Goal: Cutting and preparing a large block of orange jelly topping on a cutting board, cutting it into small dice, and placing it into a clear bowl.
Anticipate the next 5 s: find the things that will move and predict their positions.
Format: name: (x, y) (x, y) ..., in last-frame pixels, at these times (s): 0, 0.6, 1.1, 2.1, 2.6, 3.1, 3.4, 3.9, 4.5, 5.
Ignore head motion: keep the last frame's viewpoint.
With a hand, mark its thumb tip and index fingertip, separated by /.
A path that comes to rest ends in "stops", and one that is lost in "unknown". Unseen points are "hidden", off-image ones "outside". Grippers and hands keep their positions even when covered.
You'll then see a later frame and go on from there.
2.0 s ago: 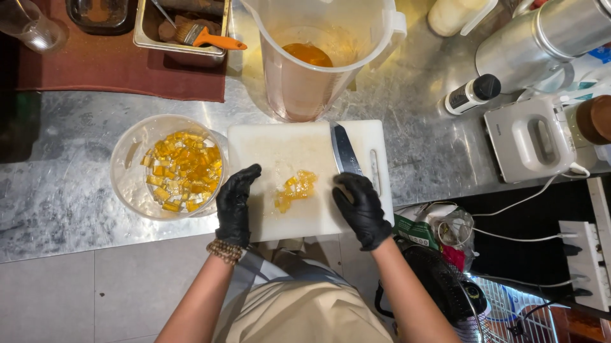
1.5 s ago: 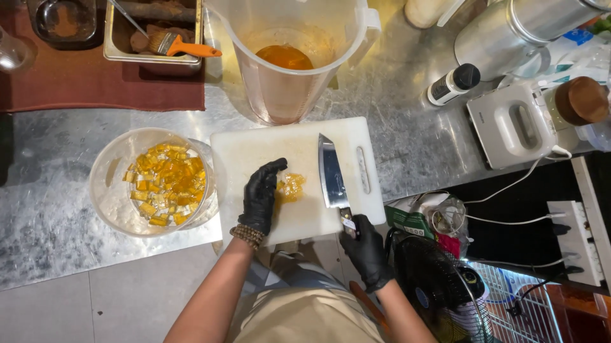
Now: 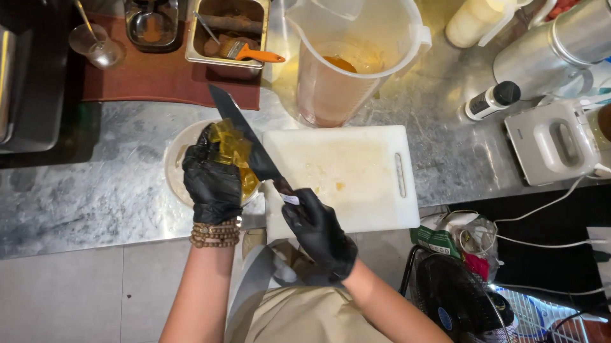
kitchen knife with dark wooden handle: (253, 148) (331, 167) (328, 207) (356, 144) (391, 162) (410, 173) (422, 160) (418, 163) (450, 174) (405, 176)
round slab of orange jelly: (339, 65) (339, 65) (339, 65) (339, 65) (339, 65) (345, 72) (345, 67) outside (370, 176) (334, 177)
left hand: (198, 147)/(215, 128) (241, 174)/(251, 160) (307, 192)/(309, 180) outside (353, 68)/(341, 69) (359, 69)/(345, 61) (368, 58)/(362, 62) outside (385, 165)/(387, 168) (324, 199)/(322, 178)
right hand: (286, 210)/(289, 200) (346, 220)/(343, 214) (335, 255)/(332, 252) (361, 197)/(357, 198) unknown

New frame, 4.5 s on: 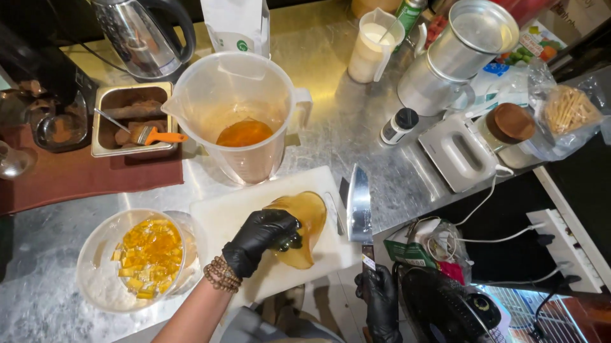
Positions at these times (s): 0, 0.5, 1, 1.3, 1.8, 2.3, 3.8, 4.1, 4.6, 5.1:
kitchen knife with dark wooden handle: (361, 217) (320, 228) (302, 223) (296, 229) (289, 228) (276, 233) (232, 237) (230, 241) (227, 246) (270, 212)
round slab of orange jelly: (298, 227) (270, 231) stops
left hand: (292, 225)/(297, 226) (250, 266)/(244, 244) (260, 228)/(251, 201) (257, 228)/(250, 201) (238, 229)/(241, 209) (225, 246)/(227, 225) (185, 300)/(194, 280) (184, 299)/(192, 281) (186, 301)/(192, 280) (222, 222)/(227, 213)
right hand: (368, 272)/(364, 269) (332, 288)/(335, 278) (313, 282)/(310, 261) (312, 287)/(308, 264) (301, 286)/(301, 271) (287, 284)/(288, 267) (231, 295)/(238, 277) (235, 293)/(241, 279) (238, 303)/(243, 287) (311, 222)/(305, 208)

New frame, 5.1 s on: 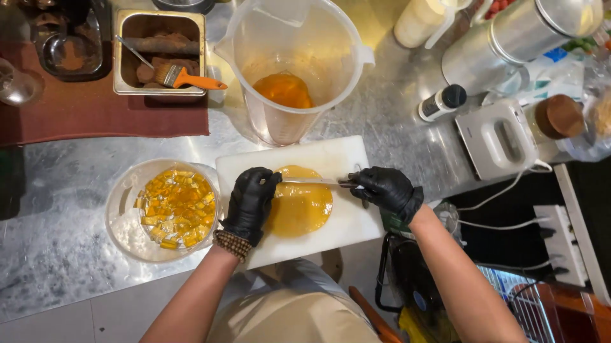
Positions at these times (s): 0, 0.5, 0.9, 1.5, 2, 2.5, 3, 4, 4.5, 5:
kitchen knife with dark wooden handle: (318, 181) (322, 159) (328, 168) (309, 179) (328, 185) (352, 179) (320, 198) (314, 218) (337, 203) (340, 194)
left hand: (271, 188)/(279, 179) (278, 174)/(282, 168) (287, 175)/(291, 171) (267, 193)/(274, 183) (290, 205)/(297, 193) (305, 192)/(311, 183) (275, 209)/(281, 199) (271, 235)/(278, 226) (299, 186)/(308, 177) (319, 166)/(318, 160)
right hand: (355, 194)/(350, 180) (356, 162)/(352, 151) (361, 169)/(359, 158) (340, 181)/(341, 173) (361, 185)/(360, 179) (389, 182)/(385, 170) (353, 200)/(354, 191) (348, 217)/(352, 208) (371, 237)/(368, 220) (366, 232)/(359, 219)

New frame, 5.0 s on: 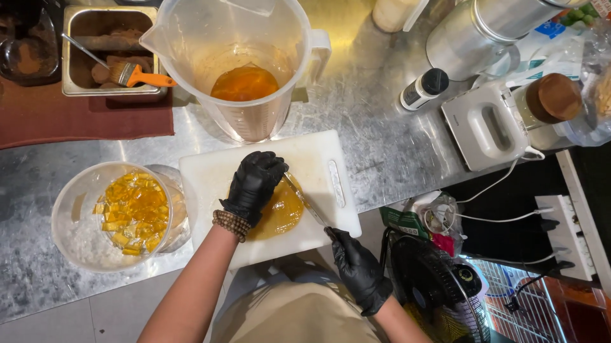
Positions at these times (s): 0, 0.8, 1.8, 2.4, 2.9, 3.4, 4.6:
kitchen knife with dark wooden handle: (306, 203) (280, 213) (251, 250) (309, 223) (299, 218) (297, 212) (135, 207)
round slab of orange jelly: (275, 207) (275, 207) (275, 207) (275, 207) (275, 207) (268, 207) (252, 208)
left hand: (283, 173)/(282, 166) (249, 179)/(243, 165) (216, 230)/(232, 209) (191, 266)/(168, 237) (206, 256)/(195, 230) (252, 193)/(262, 186) (98, 229)/(101, 212)
right hand: (336, 244)/(329, 229) (310, 253)/(309, 246) (277, 282)/(277, 272) (318, 269)/(310, 272) (316, 260)/(305, 267) (320, 259)/(310, 265) (189, 249)/(195, 255)

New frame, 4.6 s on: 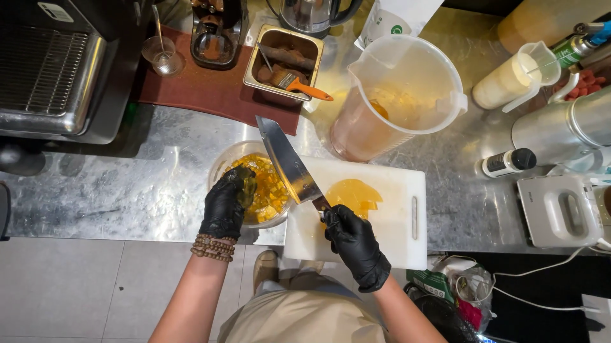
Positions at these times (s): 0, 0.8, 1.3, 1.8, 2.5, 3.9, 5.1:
kitchen knife with dark wooden handle: (292, 169) (312, 175) (333, 192) (379, 248) (364, 229) (393, 228) (402, 237)
round slab of orange jelly: (351, 198) (351, 198) (351, 198) (351, 198) (364, 208) stops
scoop of cut orange jelly pieces: hidden hidden hidden hidden (365, 214) (389, 217) (397, 228)
left hand: (238, 180)/(242, 168) (236, 170)/(246, 161) (252, 181)/(249, 161) (320, 209)/(328, 199) (331, 229)/(338, 221) (357, 183)/(365, 184) (356, 189)/(355, 179)
right hand: (326, 214)/(323, 222) (341, 221)/(337, 230) (359, 242)/(353, 244) (382, 299)/(377, 291) (376, 273)/(366, 277) (435, 272)/(427, 279) (445, 281)/(437, 277)

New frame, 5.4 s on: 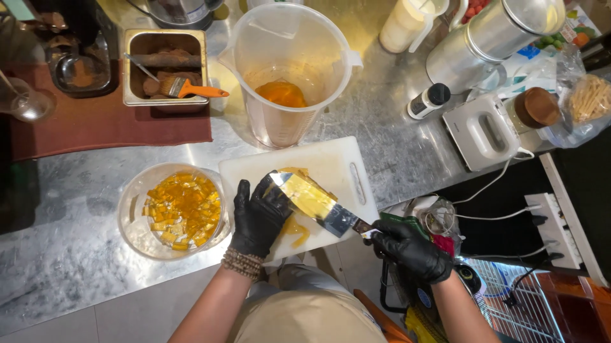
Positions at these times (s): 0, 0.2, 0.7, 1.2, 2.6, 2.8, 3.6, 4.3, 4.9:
kitchen knife with dark wooden handle: (318, 205) (263, 201) (202, 204) (206, 207) (211, 202) (212, 203) (211, 208) stops
scoop of cut orange jelly pieces: (307, 195) (250, 192) (188, 196) (190, 196) (197, 192) (198, 193) (196, 204) (199, 210) (202, 205)
left hand: (248, 181)/(274, 172) (203, 197)/(249, 175) (176, 205)/(178, 191) (180, 207)/(176, 201) (191, 215)/(195, 208) (187, 219)/(189, 204) (169, 198)/(167, 193) (183, 198)/(185, 199) (193, 201)/(179, 195)
right hand: (372, 235)/(367, 238) (321, 227)/(315, 235) (254, 234)/(256, 241) (254, 236)/(253, 245) (258, 231)/(255, 239) stops

